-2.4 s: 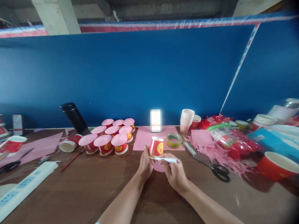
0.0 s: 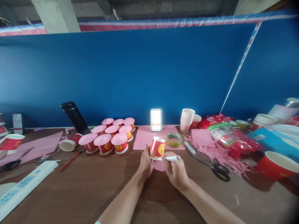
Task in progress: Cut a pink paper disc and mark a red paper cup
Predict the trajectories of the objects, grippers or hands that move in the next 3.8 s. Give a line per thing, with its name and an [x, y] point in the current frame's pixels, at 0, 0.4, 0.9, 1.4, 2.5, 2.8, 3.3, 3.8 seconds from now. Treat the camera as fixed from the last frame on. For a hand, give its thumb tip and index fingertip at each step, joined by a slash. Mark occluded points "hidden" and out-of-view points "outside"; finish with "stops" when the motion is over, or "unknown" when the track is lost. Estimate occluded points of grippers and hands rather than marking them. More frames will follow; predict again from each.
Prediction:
left hand: [147, 145]/[155, 146] [147, 144]/[156, 146] [147, 145]/[155, 148] [147, 145]/[155, 147] [152, 146]/[159, 146] [156, 149]/[159, 146] [152, 146]/[160, 146] [153, 146]/[161, 146]
right hand: [164, 159]/[162, 160] [165, 159]/[162, 158] [167, 157]/[163, 158] [168, 156]/[164, 156] [168, 157]/[164, 157] [169, 155]/[166, 155] [166, 157]/[163, 157] [166, 156]/[164, 158]

